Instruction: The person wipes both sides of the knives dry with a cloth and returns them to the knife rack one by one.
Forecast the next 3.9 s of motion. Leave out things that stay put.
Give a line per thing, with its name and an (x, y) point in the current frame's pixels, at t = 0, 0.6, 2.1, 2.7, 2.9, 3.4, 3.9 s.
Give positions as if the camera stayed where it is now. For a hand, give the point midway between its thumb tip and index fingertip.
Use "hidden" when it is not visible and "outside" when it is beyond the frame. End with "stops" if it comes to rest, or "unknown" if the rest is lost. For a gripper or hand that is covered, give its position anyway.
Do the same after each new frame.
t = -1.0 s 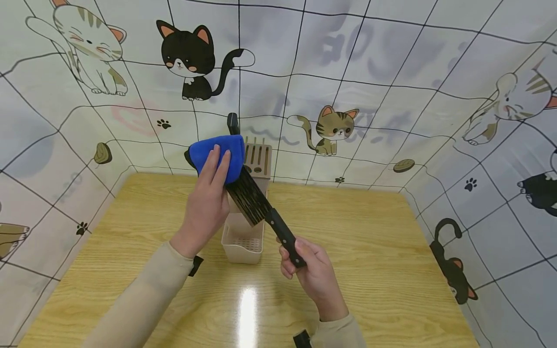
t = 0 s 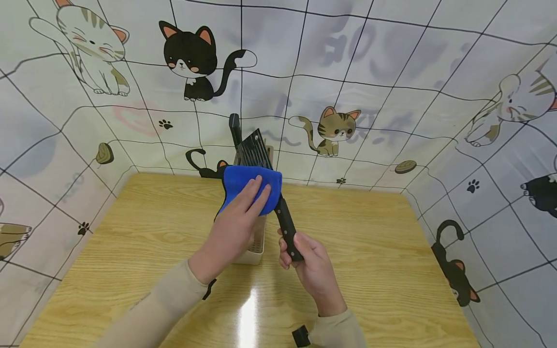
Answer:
blue cloth with black trim: (252, 189) (257, 197) (261, 201) (252, 189) (245, 186) (232, 168) (219, 155)
black cleaver: (278, 201) (278, 201) (277, 198) (274, 203) (270, 207) (262, 211) (258, 216)
left hand: (262, 203) (271, 210) (273, 221) (260, 204) (253, 200) (240, 178) (221, 164)
right hand: (289, 235) (286, 237) (287, 242) (286, 250) (285, 253) (285, 261) (280, 265)

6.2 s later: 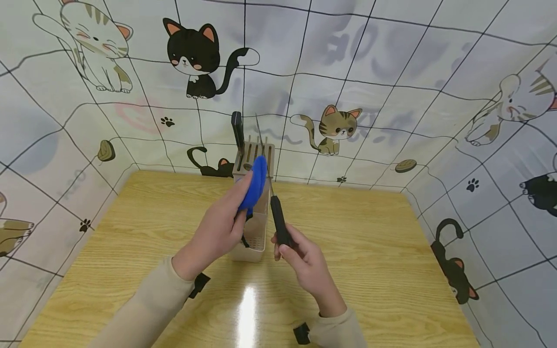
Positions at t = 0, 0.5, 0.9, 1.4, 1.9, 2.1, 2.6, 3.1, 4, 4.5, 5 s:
blue cloth with black trim: (254, 190) (244, 181) (220, 179) (187, 186) (170, 197) (168, 202) (162, 214) (163, 219) (162, 224) stops
black cleaver: (272, 189) (280, 191) (288, 192) (292, 188) (294, 183) (296, 179) (293, 174) (293, 169) (291, 161) (289, 157) (287, 147)
left hand: (253, 190) (241, 194) (220, 189) (195, 194) (186, 203) (183, 207) (181, 217) (183, 223) (224, 210) (235, 210) (236, 209)
right hand: (281, 235) (292, 240) (304, 236) (309, 226) (319, 203) (318, 199) (317, 193) (318, 184) (314, 164) (297, 162) (300, 139)

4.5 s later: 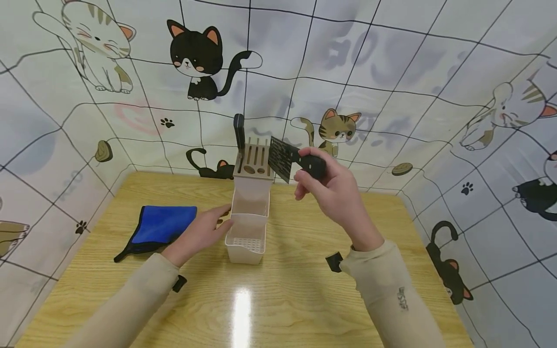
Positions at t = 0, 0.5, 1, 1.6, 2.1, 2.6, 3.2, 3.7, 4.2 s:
black cleaver: (292, 159) (290, 150) (290, 141) (285, 140) (281, 140) (278, 139) (276, 140) (272, 145) (272, 148)
right hand: (301, 164) (304, 142) (305, 137) (300, 132) (293, 130) (287, 130) (282, 132) (276, 139) (276, 144)

